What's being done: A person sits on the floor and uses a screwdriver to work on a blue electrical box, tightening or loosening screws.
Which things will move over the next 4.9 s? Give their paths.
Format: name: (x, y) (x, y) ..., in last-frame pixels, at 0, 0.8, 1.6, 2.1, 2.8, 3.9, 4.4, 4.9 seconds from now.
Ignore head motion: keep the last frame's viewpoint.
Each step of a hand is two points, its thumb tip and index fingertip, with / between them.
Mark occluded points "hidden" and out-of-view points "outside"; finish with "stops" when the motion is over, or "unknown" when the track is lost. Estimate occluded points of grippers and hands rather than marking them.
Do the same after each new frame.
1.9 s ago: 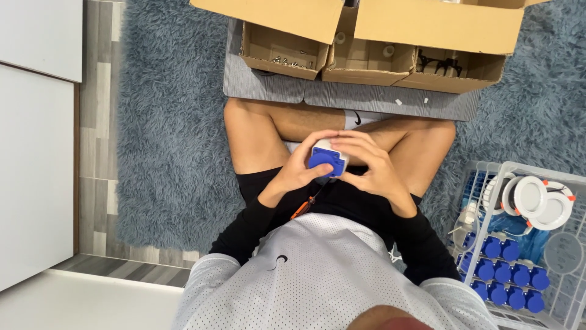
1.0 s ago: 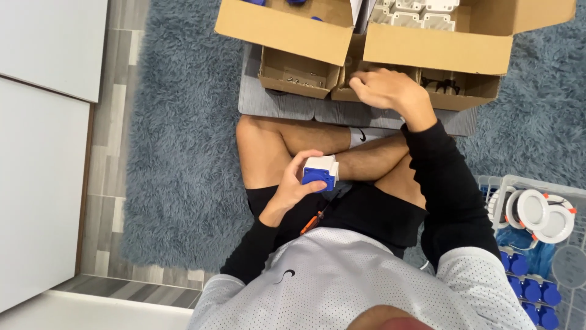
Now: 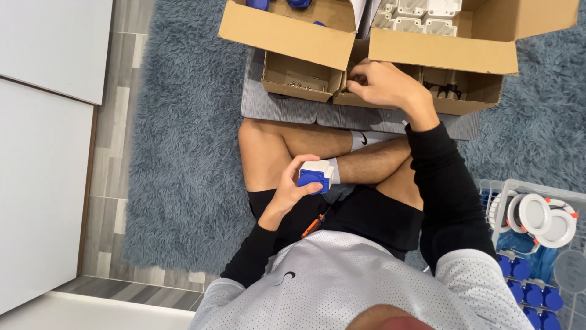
blue and white electrical socket box: (315, 177) (312, 176) (312, 174) (320, 176) (331, 179) (348, 118) stops
orange-handled screwdriver: (319, 219) (319, 219) (319, 219) (319, 219) (319, 219) (314, 216) (357, 185) (407, 127)
small white plastic cap: (361, 80) (371, 100) (331, 175) (337, 172) hidden hidden hidden hidden
left hand: (324, 188)/(317, 159) (318, 184)/(315, 159) (316, 175)/(314, 157) (333, 185)/(325, 161) (345, 191)/(333, 162) (355, 132)/(342, 101) (351, 132)/(337, 102) (342, 129)/(343, 110)
right hand: (351, 85)/(353, 86) (369, 104)/(363, 95) (331, 179)/(330, 171) (335, 176)/(338, 172) (350, 166)/(339, 179) (317, 218)/(314, 210) (346, 193)/(352, 176) (447, 136)/(486, 132)

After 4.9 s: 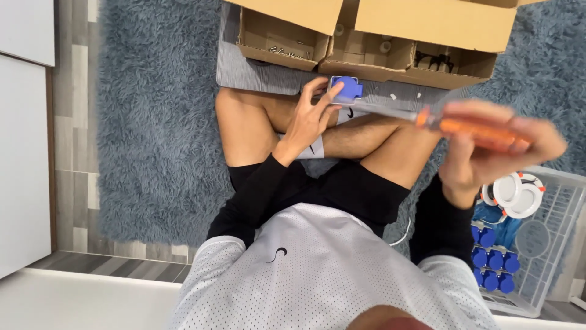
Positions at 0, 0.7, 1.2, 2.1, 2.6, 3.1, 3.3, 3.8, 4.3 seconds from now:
orange-handled screwdriver: (435, 121) (328, 49) (346, 47) (409, 54) (417, 53) (420, 62) (423, 68) (431, 85) (431, 89)
small metal screw: hidden hidden hidden (298, 47) (305, 40) (306, 49) (307, 55) (313, 67) (317, 79)
left hand: (337, 106)/(341, 85) (343, 109)/(343, 86) (344, 111)/(341, 83) (295, 54)/(298, 38) (294, 45)/(298, 28) (303, 53)/(304, 41) (302, 58)/(307, 47) (304, 74)/(315, 61) (310, 80)/(319, 69)
right hand: (460, 123)/(506, 121) (328, 55)/(343, 32) (346, 45)/(371, 21) (427, 46)/(467, 31) (436, 46)/(478, 32) (443, 53)/(483, 42) (445, 59)/(487, 47) (454, 76)/(504, 63) (457, 81)/(507, 66)

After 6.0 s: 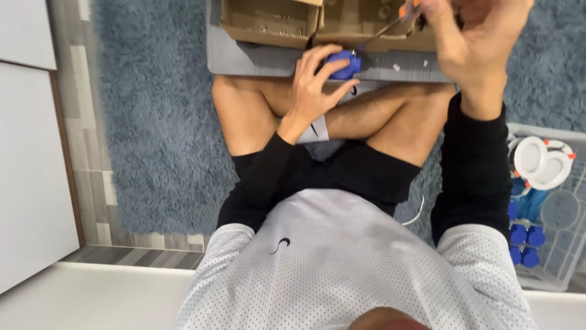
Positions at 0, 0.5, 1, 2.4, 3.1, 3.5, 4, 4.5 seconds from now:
orange-handled screwdriver: (407, 13) (393, 8) (395, 9) (393, 4) (391, 10) (390, 16) (387, 17) (384, 24)
right hand: outside outside outside outside (379, 3)/outside (385, 5)/outside (366, 15)/outside (405, 23)/outside

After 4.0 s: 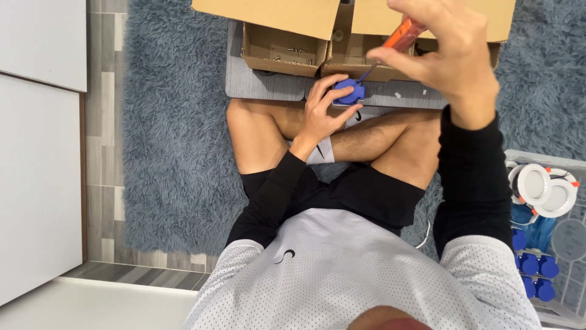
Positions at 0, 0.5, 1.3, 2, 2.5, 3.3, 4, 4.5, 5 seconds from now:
orange-handled screwdriver: (387, 50) (385, 56) (381, 55) (394, 31) (334, 41) (386, 26) (397, 30) (411, 42) (434, 53)
small metal screw: hidden hidden hidden hidden hidden (299, 37) (306, 37) (310, 51) (336, 81)
left hand: (359, 105)/(352, 89) (358, 104)/(351, 88) (358, 105)/(351, 89) (360, 105)/(352, 89) (365, 108)/(354, 84) (300, 43)/(292, 24) (300, 45)/(302, 32) (306, 60)/(310, 47) (333, 88)/(337, 76)
right hand: (369, 48)/outside (403, 55)/(392, 0) (387, 59)/(385, 16) (408, 30)/outside (337, 46)/(351, 21) (414, 25)/outside (430, 28)/(474, 7) (450, 39)/(498, 17) (454, 50)/(529, 13)

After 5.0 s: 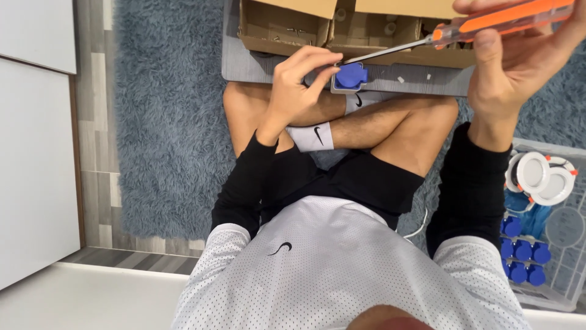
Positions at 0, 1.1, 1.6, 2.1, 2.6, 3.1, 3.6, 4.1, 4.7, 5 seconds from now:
orange-handled screwdriver: (449, 34) (426, 66) (414, 67) (413, 62) (413, 64) (414, 59) (412, 62) (404, 64) stops
small metal screw: (340, 63) (361, 85) (361, 86) (362, 86) (365, 87) stops
left hand: (337, 71)/(341, 58) (362, 93)/(359, 73) stops
right hand: (469, 31)/outside (440, 68)/(499, 30) (419, 71)/(466, 27) (418, 53)/(452, 4) (391, 55)/(439, 3) (432, 70)/outside (379, 51)/(445, 8) (407, 75)/(423, 20) (419, 65)/(424, 5) (411, 65)/(423, 8)

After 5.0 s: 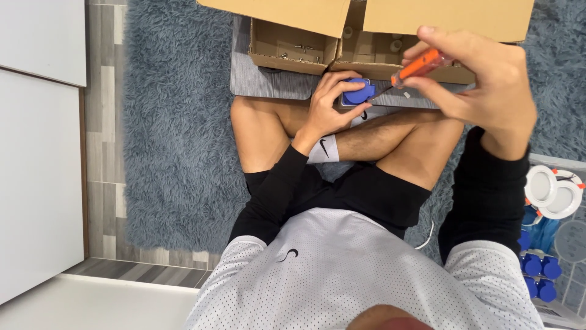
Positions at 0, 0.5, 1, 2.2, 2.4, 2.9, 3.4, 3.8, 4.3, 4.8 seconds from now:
orange-handled screwdriver: (403, 77) (402, 77) (399, 77) (414, 53) (368, 46) (344, 44) (379, 41) (404, 40) (406, 43) (412, 85)
small metal screw: hidden hidden hidden hidden hidden hidden (302, 49) (310, 42) (313, 45) (319, 86)
left hand: (368, 105)/(364, 85) (367, 106)/(363, 85) (367, 105)/(363, 85) (366, 108)/(362, 87) (364, 107)/(362, 86) (355, 100)/(348, 83) (304, 54)/(292, 33) (308, 48)/(307, 34) (312, 51)/(316, 41) (311, 87)/(316, 79)
right hand: (410, 80)/(420, 29) (398, 69)/(413, 26) (393, 76)/(413, 34) (440, 46)/(497, 21) (381, 47)/(411, 26) (347, 46)/(367, 21) (403, 35)/(434, 17) (442, 36)/(478, 20) (445, 38)/(482, 23) (456, 82)/(487, 69)

